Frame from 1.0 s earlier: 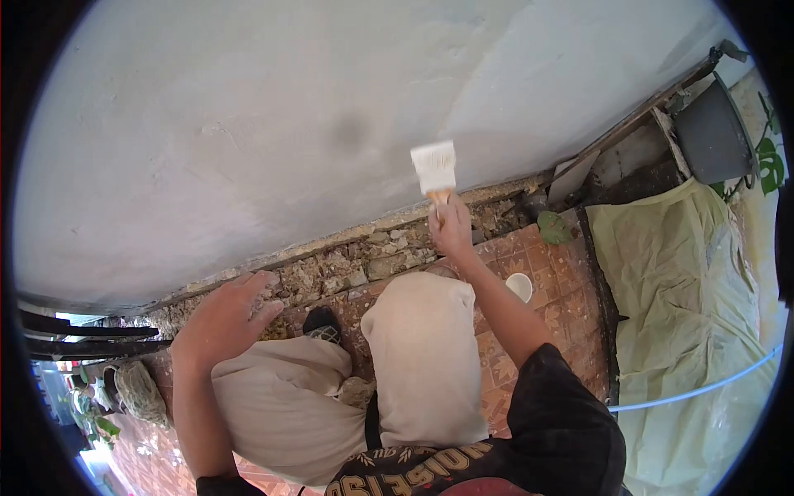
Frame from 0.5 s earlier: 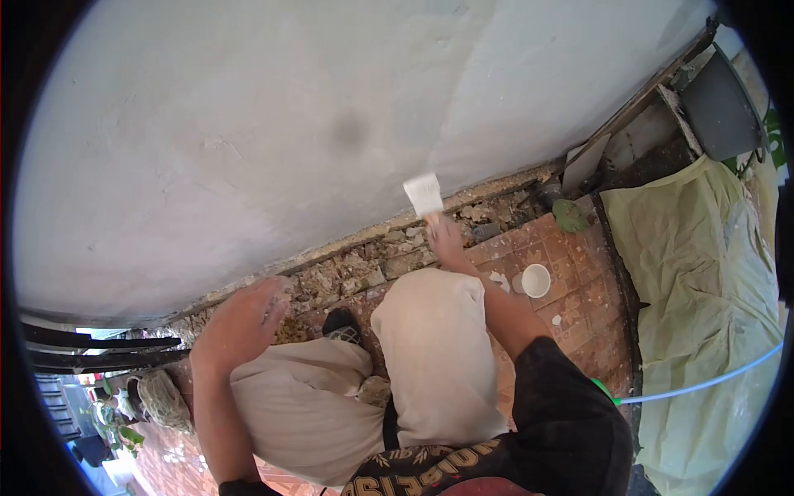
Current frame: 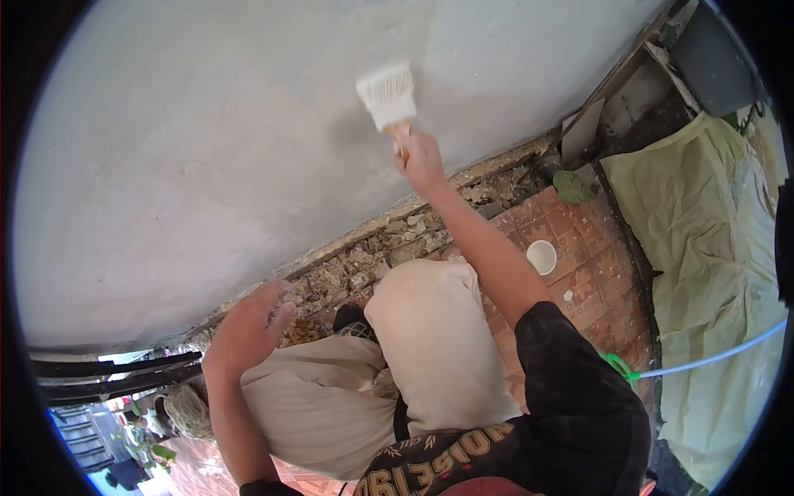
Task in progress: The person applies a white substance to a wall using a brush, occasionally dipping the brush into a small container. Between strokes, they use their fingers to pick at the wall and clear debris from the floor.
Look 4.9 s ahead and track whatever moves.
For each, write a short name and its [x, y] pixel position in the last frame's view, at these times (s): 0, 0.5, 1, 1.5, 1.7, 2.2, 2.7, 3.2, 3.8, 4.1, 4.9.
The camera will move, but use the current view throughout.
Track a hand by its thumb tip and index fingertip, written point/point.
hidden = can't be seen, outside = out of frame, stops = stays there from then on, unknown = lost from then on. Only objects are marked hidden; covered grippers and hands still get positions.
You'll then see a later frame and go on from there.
wide paintbrush with wooden handle: [393, 114] [411, 108] [430, 167] [407, 147] [431, 158] [399, 19] outside [432, 141] [420, 151] outside outside
left hand: [291, 309]/[286, 289] [293, 313]/[289, 288] [298, 321]/[289, 295] [296, 324]/[288, 297] [301, 325]/[293, 298] [308, 329]/[299, 300] [308, 328]/[300, 298] [295, 325]/[286, 299] [293, 322]/[282, 295] [302, 319]/[293, 291] [285, 317]/[274, 292]
right hand: [402, 148]/[403, 149] [404, 151]/[405, 145] [439, 188]/[438, 206] [416, 177]/[414, 171] [433, 175]/[430, 182] [421, 67]/[426, 62] [391, 12]/[396, 30] [442, 167]/[435, 176] [429, 175]/[423, 192] outside/[379, 4] [370, 5]/[363, 48]

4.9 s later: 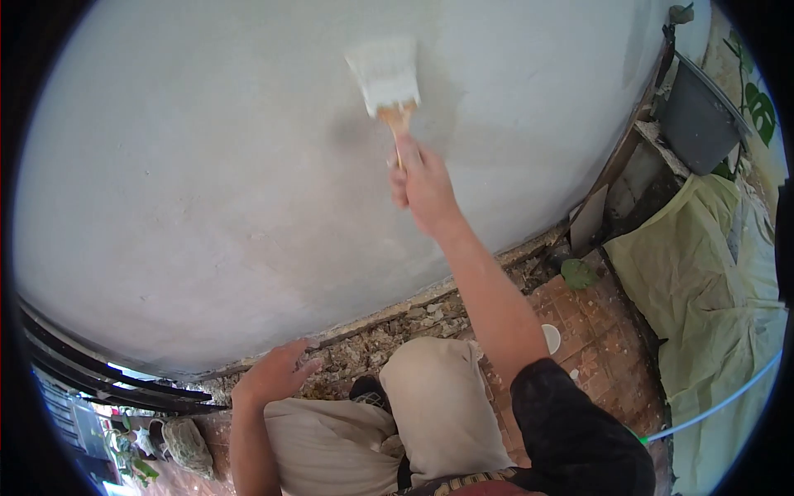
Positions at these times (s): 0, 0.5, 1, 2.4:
wide paintbrush with wooden handle: [391, 98] [433, 293] [399, 143] [423, 167]
right hand: [405, 143]/[399, 175] [434, 297]/[440, 312] [421, 184]/[416, 214] [435, 210]/[433, 244]

